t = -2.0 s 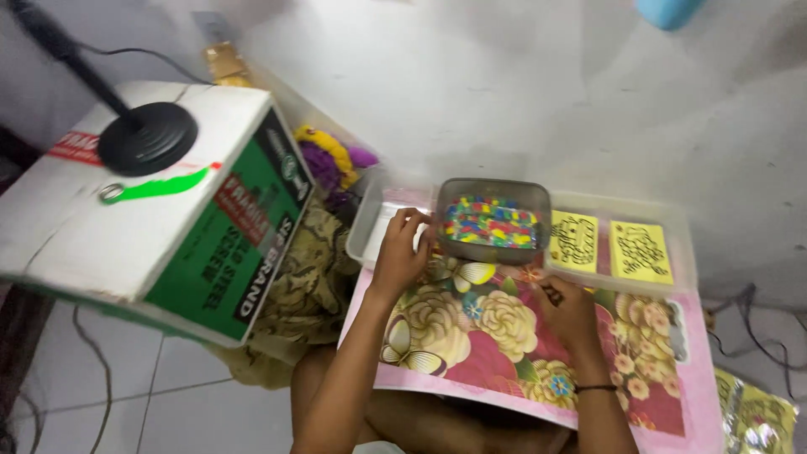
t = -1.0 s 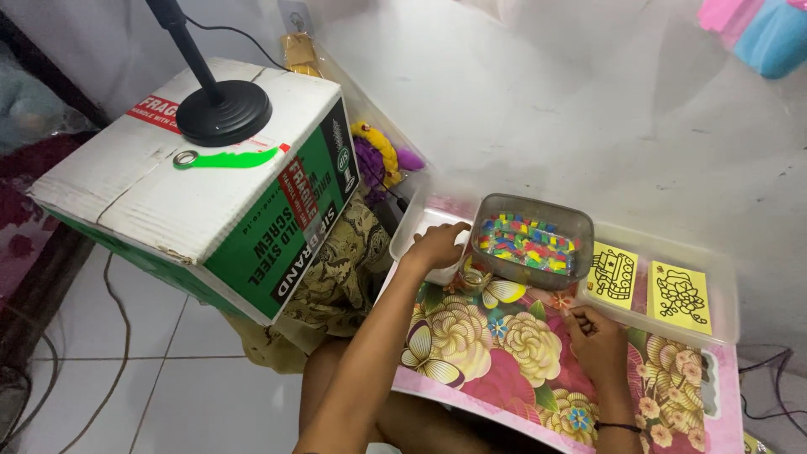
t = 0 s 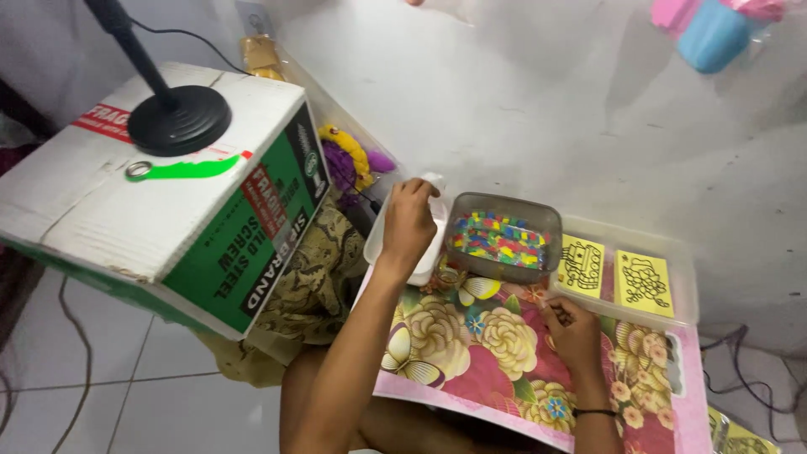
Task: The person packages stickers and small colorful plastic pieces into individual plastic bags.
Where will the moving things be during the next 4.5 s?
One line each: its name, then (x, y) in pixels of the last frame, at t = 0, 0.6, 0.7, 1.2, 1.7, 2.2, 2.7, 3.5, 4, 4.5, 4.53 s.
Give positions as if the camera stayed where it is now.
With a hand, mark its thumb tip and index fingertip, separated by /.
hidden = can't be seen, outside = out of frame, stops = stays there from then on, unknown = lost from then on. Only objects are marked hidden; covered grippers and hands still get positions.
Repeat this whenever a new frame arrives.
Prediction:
clear plastic bag: (432, 189) (542, 297) (544, 305) (543, 307) (542, 311) (548, 317) (541, 313) (537, 309) (554, 313) (522, 298) (523, 297)
left hand: (421, 207)/(435, 195) (521, 313)/(545, 317) (516, 318)/(547, 327) (516, 322)/(526, 285) (517, 302)/(519, 310) (517, 306)/(518, 313) (514, 308)/(517, 309) (501, 299)/(484, 317) (516, 302)/(506, 322) (517, 303)/(515, 318) (517, 303)/(517, 317)
right hand: (542, 304)/(544, 309) (601, 329)/(555, 303) (559, 327)/(547, 309) (585, 318)/(579, 315) (583, 313)/(581, 309) (592, 313)/(587, 314) (580, 319)/(561, 312) (584, 311)/(564, 293) (634, 320)/(600, 315) (652, 270)/(659, 276) (650, 270)/(659, 272)

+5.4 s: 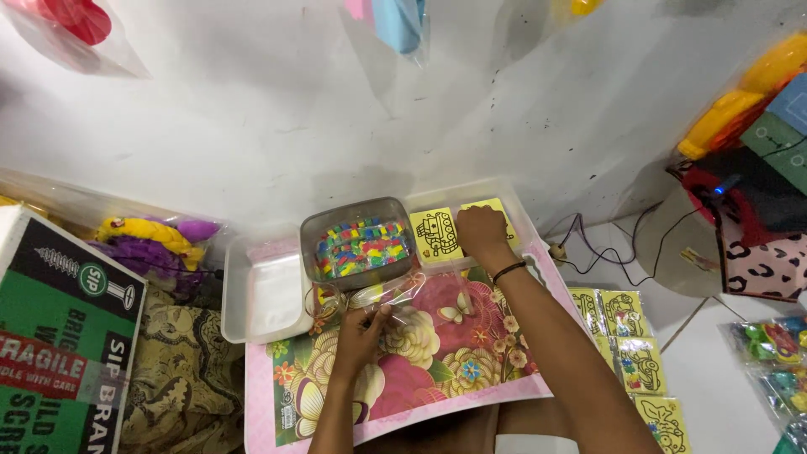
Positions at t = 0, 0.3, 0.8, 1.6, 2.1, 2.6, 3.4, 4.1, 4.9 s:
clear plastic bag: (388, 298) (389, 297) (392, 299) (410, 309) (405, 308) (412, 306) (416, 309) (411, 306) (403, 310)
yellow flower sticker card: (489, 214) (485, 212) (481, 208) (467, 286) (478, 274) (459, 281) (447, 289) (425, 299) (397, 311)
left hand: (389, 307)/(396, 321) (389, 308)/(395, 321) (387, 307)/(395, 321) (383, 313)/(388, 322) (387, 314)/(392, 316) (393, 315)/(394, 320) (398, 323)/(400, 320) (398, 321)/(398, 312) (383, 318)/(384, 314)
right hand: (467, 231)/(470, 230) (456, 221)/(475, 225) (492, 211)/(487, 196) (488, 287)/(493, 251) (494, 282)/(494, 263) (474, 291)/(496, 246) (472, 290)/(484, 268) (463, 286)/(462, 283) (439, 301)/(439, 295)

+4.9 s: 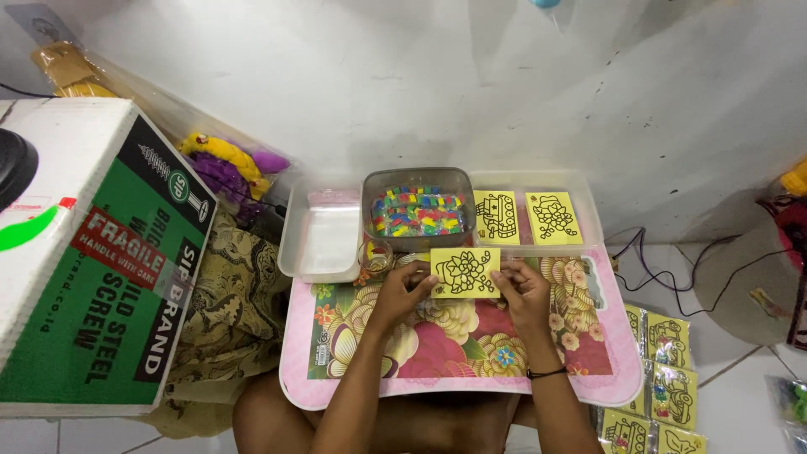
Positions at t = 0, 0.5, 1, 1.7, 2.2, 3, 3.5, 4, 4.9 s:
yellow flower sticker card: (465, 272) (455, 275) (447, 277) (446, 278) (445, 278) (444, 274) (447, 273) stops
left hand: (436, 279)/(436, 275) (436, 281)/(436, 278) (439, 281)/(441, 275) (428, 271)/(437, 271) (429, 271)/(437, 273) (425, 268)/(436, 265) (429, 266)/(436, 266) (433, 265)/(442, 256) (433, 263)/(440, 258)
right hand: (495, 274)/(496, 269) (491, 277)/(491, 269) (488, 282)/(484, 269) (507, 269)/(493, 273) (511, 268)/(499, 282) (529, 260)/(508, 253) (544, 248)/(523, 253) (417, 209)/(416, 216) (428, 221)/(425, 214)

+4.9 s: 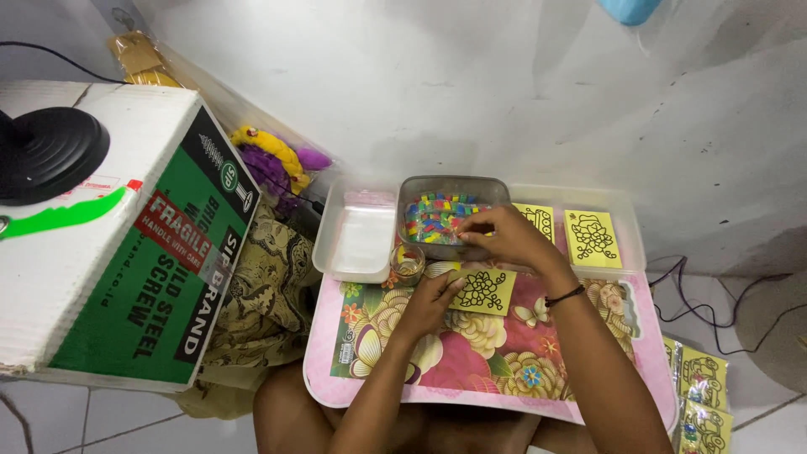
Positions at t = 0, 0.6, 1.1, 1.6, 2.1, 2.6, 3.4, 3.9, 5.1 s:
clear plastic bag: (492, 291) (487, 292) (487, 293) (486, 294) (485, 299) (488, 302) (488, 309) (489, 314) (493, 317)
yellow flower sticker card: (480, 290) (471, 290) (471, 291) (470, 292) (472, 298) (475, 300) (478, 308) (477, 312) (482, 316)
strip packet of colorful pieces: (451, 231) (562, 269) (527, 289) (513, 285) (493, 290) (490, 295) (478, 293) stops
left hand: (463, 281)/(470, 277) (451, 281)/(462, 282) (452, 283)/(460, 285) (452, 283)/(462, 282) (453, 286)/(463, 288) (455, 292)/(466, 293) (469, 305)/(466, 303) (469, 307)/(468, 307) (471, 307)/(466, 314)
right hand: (464, 238)/(461, 231) (585, 268)/(585, 258) (550, 297)/(549, 284) (532, 295)/(531, 283) (511, 294)/(523, 293) (508, 295)/(508, 303) (492, 294)/(501, 301) (500, 303)/(499, 299) (492, 305)/(497, 304)

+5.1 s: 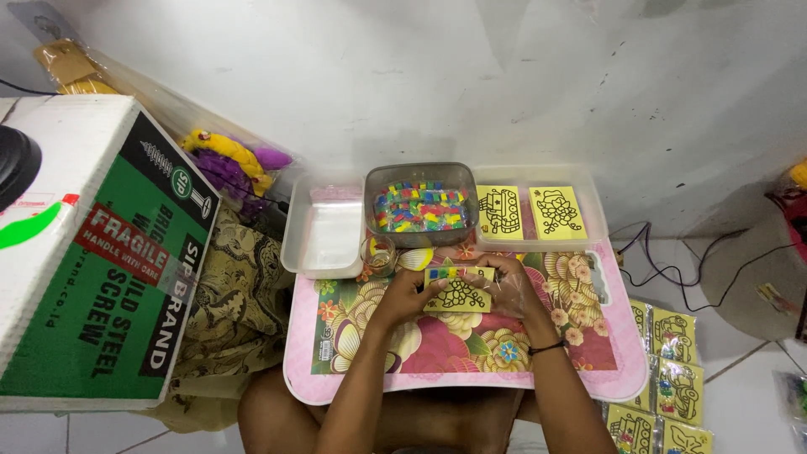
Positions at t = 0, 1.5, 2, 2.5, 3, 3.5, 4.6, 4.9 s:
clear plastic bag: (469, 290) (465, 282) (464, 279) (465, 277) (452, 282) (444, 293) (454, 288) (463, 282)
strip packet of colorful pieces: (451, 272) (437, 266) (436, 262) (436, 260) (434, 260) hidden hidden (435, 262)
left hand: (446, 283)/(444, 290) (439, 272)/(442, 282) (435, 268)/(438, 280) (436, 268)/(440, 275) (439, 268)/(436, 284) (434, 274)/(433, 256) (433, 276)/(433, 259) (439, 270)/(443, 272)
right hand: (467, 278)/(473, 278) (470, 279)/(471, 275) (489, 258)/(485, 263) (546, 222)/(534, 233) (429, 215)/(424, 218) (404, 270)/(382, 249) (388, 259)/(386, 255) (426, 233)/(428, 231)

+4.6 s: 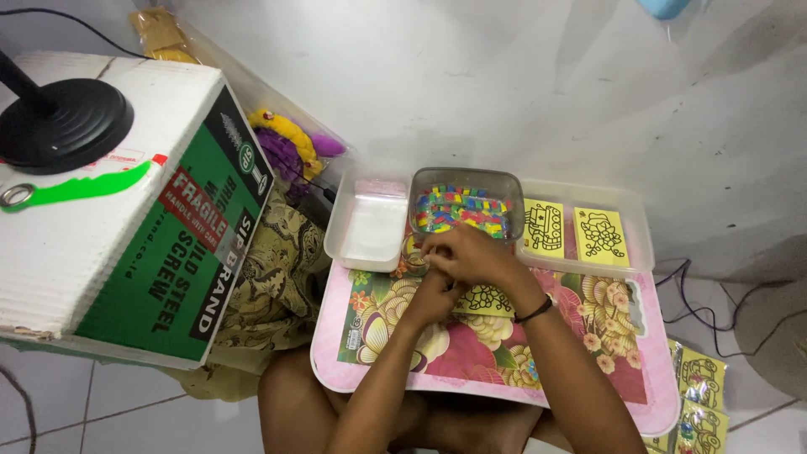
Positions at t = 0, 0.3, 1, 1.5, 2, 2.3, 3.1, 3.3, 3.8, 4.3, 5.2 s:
clear plastic bag: (485, 300) (496, 296) (505, 294) stops
thin wooden stick: hidden hidden (563, 281) (562, 283) (562, 283) (561, 281) (564, 281) (564, 281) (564, 278) (583, 277) (575, 283)
left hand: (466, 286)/(468, 269) (475, 280)/(477, 283) (476, 279)/(474, 291) stops
right hand: (429, 262)/(427, 258) (472, 242)/(474, 240) (568, 281)/(573, 283) (568, 287)/(572, 284) (569, 288)/(574, 286) (572, 288)/(578, 287) (575, 285)/(580, 287) (573, 286)/(577, 289) (568, 288)/(573, 285) (572, 288)/(591, 276) (578, 286)/(582, 282)

